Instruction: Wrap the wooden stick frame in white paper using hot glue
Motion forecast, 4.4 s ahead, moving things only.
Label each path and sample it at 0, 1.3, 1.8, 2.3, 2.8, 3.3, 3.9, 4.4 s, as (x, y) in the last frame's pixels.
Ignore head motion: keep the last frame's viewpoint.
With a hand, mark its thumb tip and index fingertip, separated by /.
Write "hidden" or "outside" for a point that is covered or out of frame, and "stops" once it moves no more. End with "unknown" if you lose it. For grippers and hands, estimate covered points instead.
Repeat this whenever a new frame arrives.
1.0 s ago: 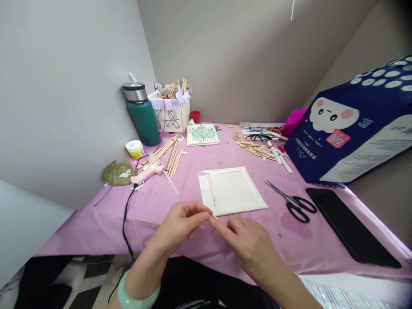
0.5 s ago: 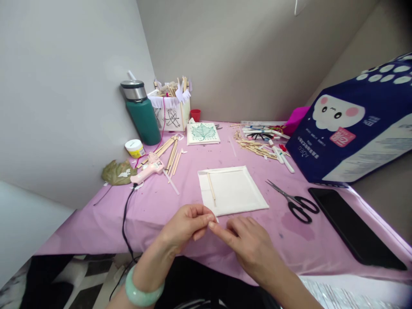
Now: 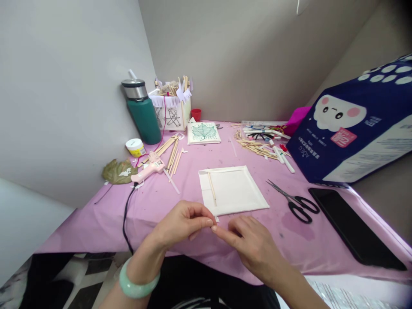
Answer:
black-handled scissors: (292, 201) (292, 201) (292, 201) (292, 201) (294, 201) (290, 216) (235, 254) (217, 238)
left hand: (217, 221)/(215, 226) (201, 204)/(206, 216) (132, 166)/(126, 165) (205, 186)/(208, 172) (212, 216)/(212, 217) (210, 216)/(213, 214) (207, 216)/(211, 216) (206, 216)/(211, 213)
right hand: (232, 235)/(212, 229) (206, 220)/(197, 220) (303, 209)/(301, 199) (307, 209)/(305, 203) (303, 211)/(301, 208) (295, 235)/(293, 224) (236, 260)/(225, 257) (218, 239)/(217, 258)

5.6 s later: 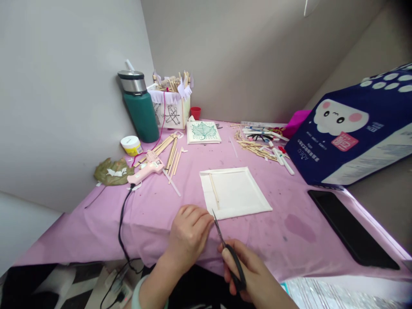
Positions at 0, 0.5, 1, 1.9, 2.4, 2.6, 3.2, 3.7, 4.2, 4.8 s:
black-handled scissors: (226, 247) (223, 237) (222, 234) (219, 222) (218, 217) (217, 214) (217, 212) (216, 209) (215, 205) (214, 202)
right hand: (216, 246)/(218, 257) (214, 236)/(221, 254) (214, 235)/(219, 251) (213, 219)/(216, 233) (211, 214)/(216, 228) (212, 211)/(216, 225) (211, 207)/(215, 222) (210, 204)/(214, 218) (208, 199)/(213, 214) (206, 198)/(212, 212)

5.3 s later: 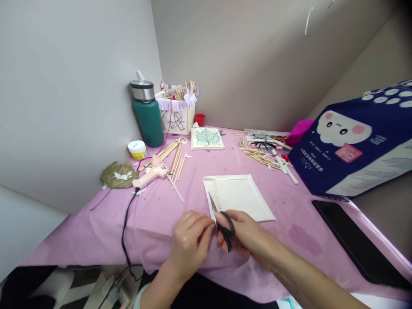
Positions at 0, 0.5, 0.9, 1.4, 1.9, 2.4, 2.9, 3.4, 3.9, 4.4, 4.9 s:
black-handled scissors: (218, 216) (216, 204) (213, 200) (213, 201) (211, 196) (210, 196) (219, 206) (221, 196) (215, 190) stops
white paper-covered stick frame: (238, 198) (238, 197) (238, 195) (238, 196) (240, 194) (238, 195) (241, 194) (240, 191) stops
left hand: (210, 226)/(217, 224) (210, 227)/(216, 227) (209, 228)/(216, 227) (210, 227)/(216, 228) (210, 228)/(216, 229) (211, 224)/(212, 228) (205, 173)/(202, 177) (202, 178)/(204, 177) (202, 181)/(206, 176) (203, 178)/(206, 177) (201, 178)/(206, 177)
right hand: (211, 210)/(216, 226) (211, 199)/(215, 216) (209, 195)/(214, 213) (207, 200)/(216, 214) (205, 193)/(213, 208) (204, 198)/(214, 210) (212, 198)/(214, 212) (211, 193)/(212, 206) (210, 189)/(211, 202) stops

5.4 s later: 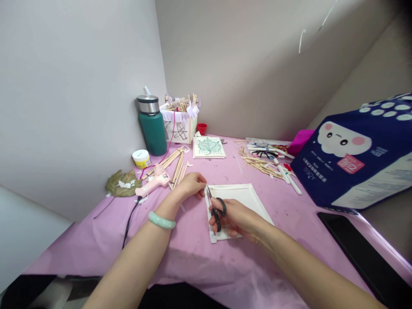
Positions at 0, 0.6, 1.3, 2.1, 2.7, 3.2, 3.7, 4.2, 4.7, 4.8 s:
black-handled scissors: (213, 203) (212, 200) (214, 199) (288, 203) (301, 225) stops
white paper-covered stick frame: (240, 200) (240, 200) (241, 202) (239, 209) (239, 209) (237, 210) (233, 211) (233, 209) (233, 209) (235, 206)
narrow white paper strip: (209, 215) (209, 214) (210, 216) (187, 151) hidden hidden hidden hidden hidden hidden
left hand: (204, 187)/(207, 185) (205, 187)/(207, 183) (205, 187)/(206, 181) (185, 148)/(184, 146) (189, 154)/(188, 144) (211, 186)/(213, 187) (203, 209)/(204, 210) (215, 202)/(220, 193) (208, 193)/(212, 188) (207, 191)/(211, 185)
right hand: (210, 198)/(209, 211) (207, 195)/(208, 205) (206, 197)/(213, 204) (290, 210)/(294, 205) (283, 216)/(281, 218) (276, 217)/(275, 223) (257, 190)/(255, 187) (257, 218)/(252, 209) (263, 214)/(260, 207) (262, 207)/(260, 199)

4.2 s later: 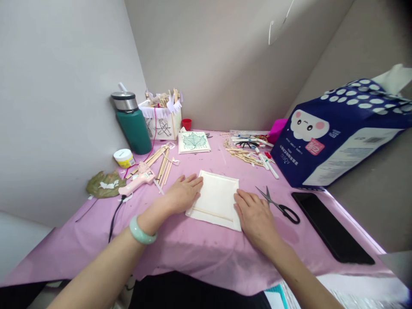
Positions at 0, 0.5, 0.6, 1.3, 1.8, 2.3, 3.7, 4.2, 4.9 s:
pink hot glue gun: (142, 179) (142, 179) (142, 179) (142, 179) (142, 179) (142, 179) (222, 204) (220, 201) (219, 200)
white paper-covered stick frame: (216, 198) (216, 198) (217, 195) (215, 187) stops
thin wooden stick: (212, 215) (212, 215) (212, 215) (214, 204) (215, 204) (214, 205) (211, 204) (207, 205) (206, 204)
left hand: (199, 193)/(205, 185) (193, 185)/(197, 181) (192, 184)/(196, 178) (193, 204)/(197, 205) (192, 204)/(197, 204) (173, 194)/(176, 193) (225, 210)/(219, 222) (220, 200)/(221, 218) (218, 199)/(223, 216)
right hand: (237, 203)/(234, 196) (243, 200)/(241, 194) (242, 193)/(241, 186) (238, 204)/(235, 207) (239, 206)/(235, 208) (247, 209)/(244, 201) (242, 207)/(241, 209) stops

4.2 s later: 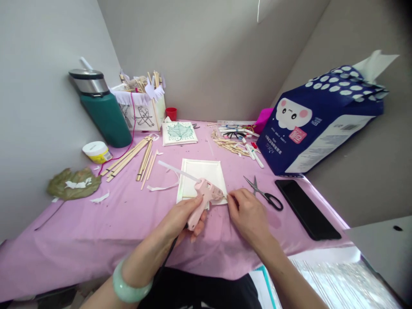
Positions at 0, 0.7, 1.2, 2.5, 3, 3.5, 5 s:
pink hot glue gun: (206, 194) (205, 193) (205, 193) (174, 186) (228, 191) (229, 197) (200, 192)
thin wooden stick: (193, 198) (192, 198) (192, 198) (202, 198) (199, 199) (199, 199) (184, 197)
narrow white paper strip: (165, 186) (165, 186) (165, 186) (165, 186) (165, 186) (155, 174) (129, 184)
left hand: (206, 194)/(207, 212) (204, 193)/(209, 209) (204, 194)/(208, 209) (172, 197)/(173, 208) (214, 221)/(217, 196) (139, 182)/(143, 181) (177, 199)/(181, 198)
right hand: (231, 197)/(229, 201) (231, 197)/(230, 200) (232, 196)/(230, 200) (235, 196)/(225, 197) (215, 202)/(210, 206) (219, 208)/(222, 223) (197, 202)/(202, 216)

